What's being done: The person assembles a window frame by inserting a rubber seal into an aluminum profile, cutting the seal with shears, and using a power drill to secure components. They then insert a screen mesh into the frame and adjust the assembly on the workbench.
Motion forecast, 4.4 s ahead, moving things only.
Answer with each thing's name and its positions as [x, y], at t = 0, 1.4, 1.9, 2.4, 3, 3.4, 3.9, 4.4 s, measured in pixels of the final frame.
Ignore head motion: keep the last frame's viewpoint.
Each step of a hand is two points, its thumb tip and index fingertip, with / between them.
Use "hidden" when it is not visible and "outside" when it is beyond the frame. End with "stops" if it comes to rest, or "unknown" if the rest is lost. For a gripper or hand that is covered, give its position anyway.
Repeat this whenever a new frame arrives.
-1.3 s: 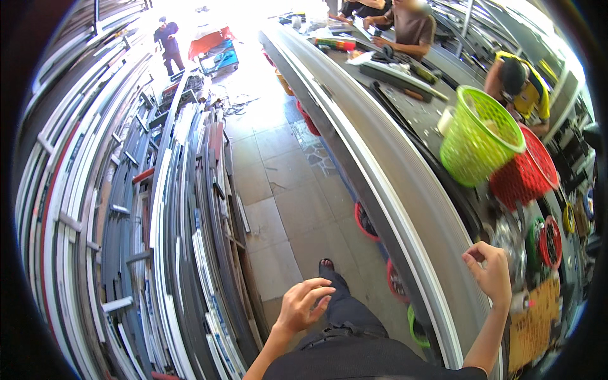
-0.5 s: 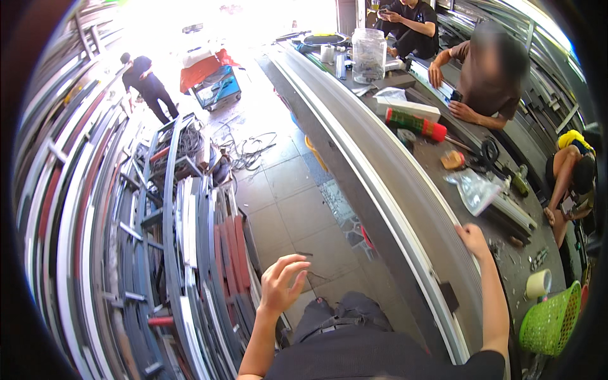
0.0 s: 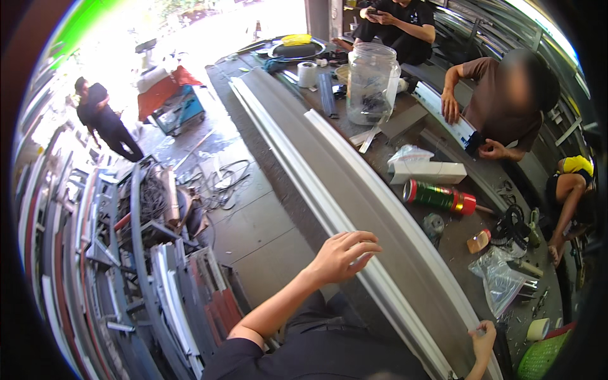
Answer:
white aluminum profile: [465, 309] [465, 326] [486, 363] outside outside outside outside hidden
gray pleated mesh screen with white rail: [432, 304] [460, 346] outside hidden [412, 330] stops
left hand: [368, 255]/[376, 248] [393, 250]/[413, 235] [445, 315]/[460, 300] [482, 379]/[492, 367] unknown
right hand: [469, 334]/[481, 328] [432, 305]/[449, 292] [487, 369]/[498, 363] unknown

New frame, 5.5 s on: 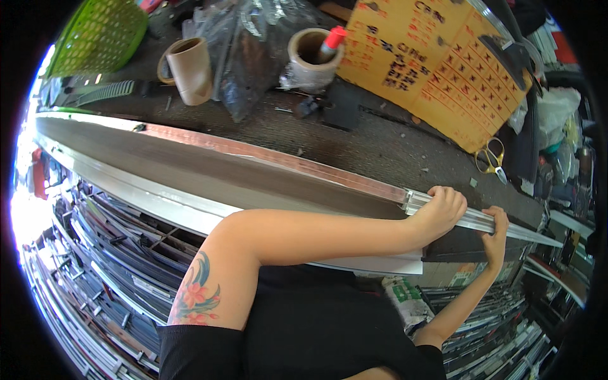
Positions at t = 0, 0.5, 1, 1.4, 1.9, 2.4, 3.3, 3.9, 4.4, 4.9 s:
gray pleated mesh screen with white rail: [228, 180] [228, 180] [228, 180] [235, 189] [235, 186] [239, 186] [235, 182] [231, 180] [227, 178] [232, 181]
left hand: [444, 213]/[455, 193] [458, 219]/[470, 201] [449, 232]/[469, 205] [411, 204]/[418, 193] [406, 206]/[416, 204] [412, 206]/[424, 199] [418, 191]/[408, 187] [423, 199]/[414, 185] [412, 222]/[434, 203] [416, 218]/[428, 208]
right hand: [477, 231]/[486, 214] [489, 235]/[494, 219] [487, 232]/[494, 218] [482, 230]/[491, 215] [482, 229]/[492, 215] [483, 231]/[493, 216] [484, 233]/[494, 217] [485, 230]/[494, 216] [493, 235]/[505, 218] [489, 234]/[499, 222]

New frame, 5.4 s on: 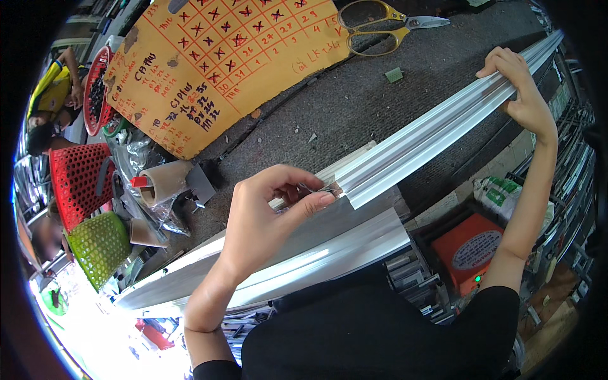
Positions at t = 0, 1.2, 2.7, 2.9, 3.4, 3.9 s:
white aluminum profile: [465, 109] [456, 104] [467, 104] [460, 105] [403, 129] [294, 185]
gray pleated mesh screen with white rail: [217, 264] [231, 258] [259, 259] [258, 259] [265, 251] [265, 251]
left hand: [327, 196]/[315, 191] [324, 189]/[318, 175] [330, 192]/[324, 174] [325, 194]/[317, 171] [223, 245]/[202, 221] [156, 283]/[151, 277]
right hand: [494, 102]/[487, 76] [490, 94]/[480, 71] [493, 99]/[480, 73] [484, 100]/[473, 75] [431, 129]/[412, 100] [302, 201]/[299, 166]

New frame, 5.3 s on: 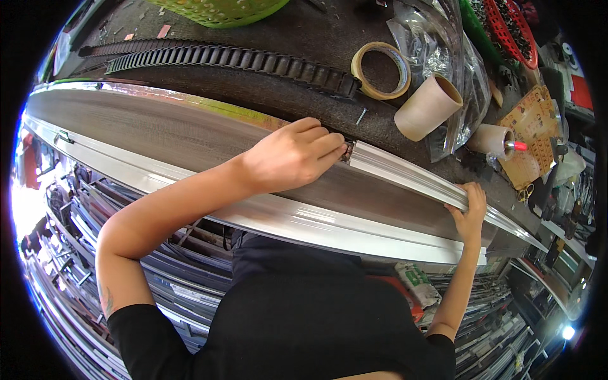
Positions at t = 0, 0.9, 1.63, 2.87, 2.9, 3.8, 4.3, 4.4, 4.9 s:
white aluminum profile: [447, 193] [443, 192] [436, 192] [391, 172] [386, 170] [180, 99] [183, 109] [185, 116] [184, 114]
gray pleated mesh screen with white rail: [247, 147] [237, 150] [238, 155] [228, 158] [228, 158] [116, 125] [129, 137] [130, 142] [136, 148]
left hand: [326, 159]/[341, 146] [326, 157]/[335, 138] [330, 159]/[342, 145] [215, 139]/[218, 101] [197, 135]/[198, 97] [96, 100]/[95, 86] [105, 108]/[107, 95] stops
right hand: [443, 204]/[458, 188] [449, 206]/[456, 185] [431, 200]/[440, 176] [372, 181]/[382, 151] [365, 178]/[376, 148] [174, 111]/[179, 82] [182, 122]/[182, 92] [185, 127]/[184, 96] [182, 128]/[185, 97]

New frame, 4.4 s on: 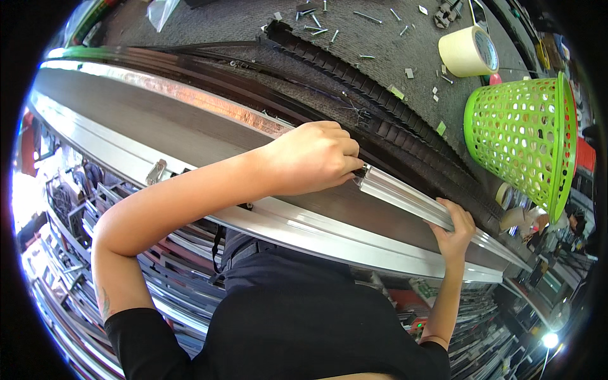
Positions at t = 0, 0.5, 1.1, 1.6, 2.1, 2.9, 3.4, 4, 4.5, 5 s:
white aluminum profile: [442, 217] [442, 216] [444, 218] [442, 218] [440, 218] [350, 164] [183, 99] [127, 79] [131, 83] [126, 80]
gray pleated mesh screen with white rail: [309, 199] [307, 205] [311, 215] [309, 215] [306, 220] [196, 118] [196, 118] [196, 118] [163, 129] [132, 124]
left hand: [344, 176]/[357, 162] [345, 176]/[360, 164] [343, 179]/[356, 165] [346, 179]/[359, 165] [346, 180]/[360, 166] [107, 81]/[108, 58] [79, 79]/[79, 60] [82, 81]/[84, 66] stops
right hand: [429, 219]/[442, 201] [428, 220]/[440, 200] [428, 223]/[439, 201] [428, 225]/[438, 202] [429, 225]/[438, 201] [327, 171]/[336, 133] [174, 100]/[171, 70] [130, 89]/[127, 62] [134, 93]/[134, 68] [127, 93]/[130, 68]

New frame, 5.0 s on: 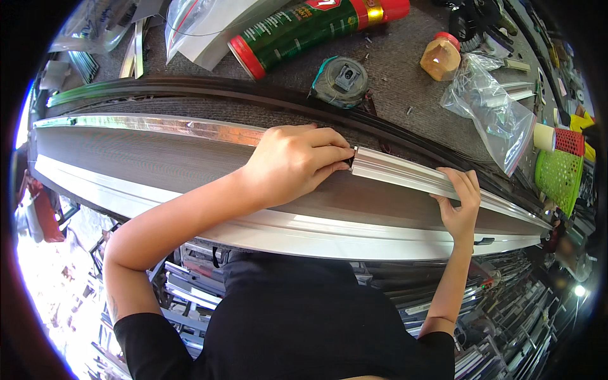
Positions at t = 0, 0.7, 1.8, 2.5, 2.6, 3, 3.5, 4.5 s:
white aluminum profile: [454, 188] [368, 164] [148, 124] [88, 121] [84, 120] [85, 117] [67, 120] [55, 121]
gray pleated mesh screen with white rail: [351, 197] [267, 185] [132, 152] [101, 145] [101, 145] [100, 143] [91, 143] [99, 139]
left hand: [339, 168]/[346, 150] [129, 134]/[118, 105] [85, 131]/[85, 118] [33, 129]/[32, 124] [32, 130]/[34, 125] [42, 128]/[41, 117] [32, 136]/[38, 120] [33, 138]/[38, 122]
right hand: [431, 191]/[442, 169] [344, 167]/[341, 133] [154, 134]/[142, 106] [94, 127]/[85, 107] [90, 126]/[82, 107] [91, 128]/[88, 102] [74, 130]/[71, 108] [59, 132]/[60, 111]

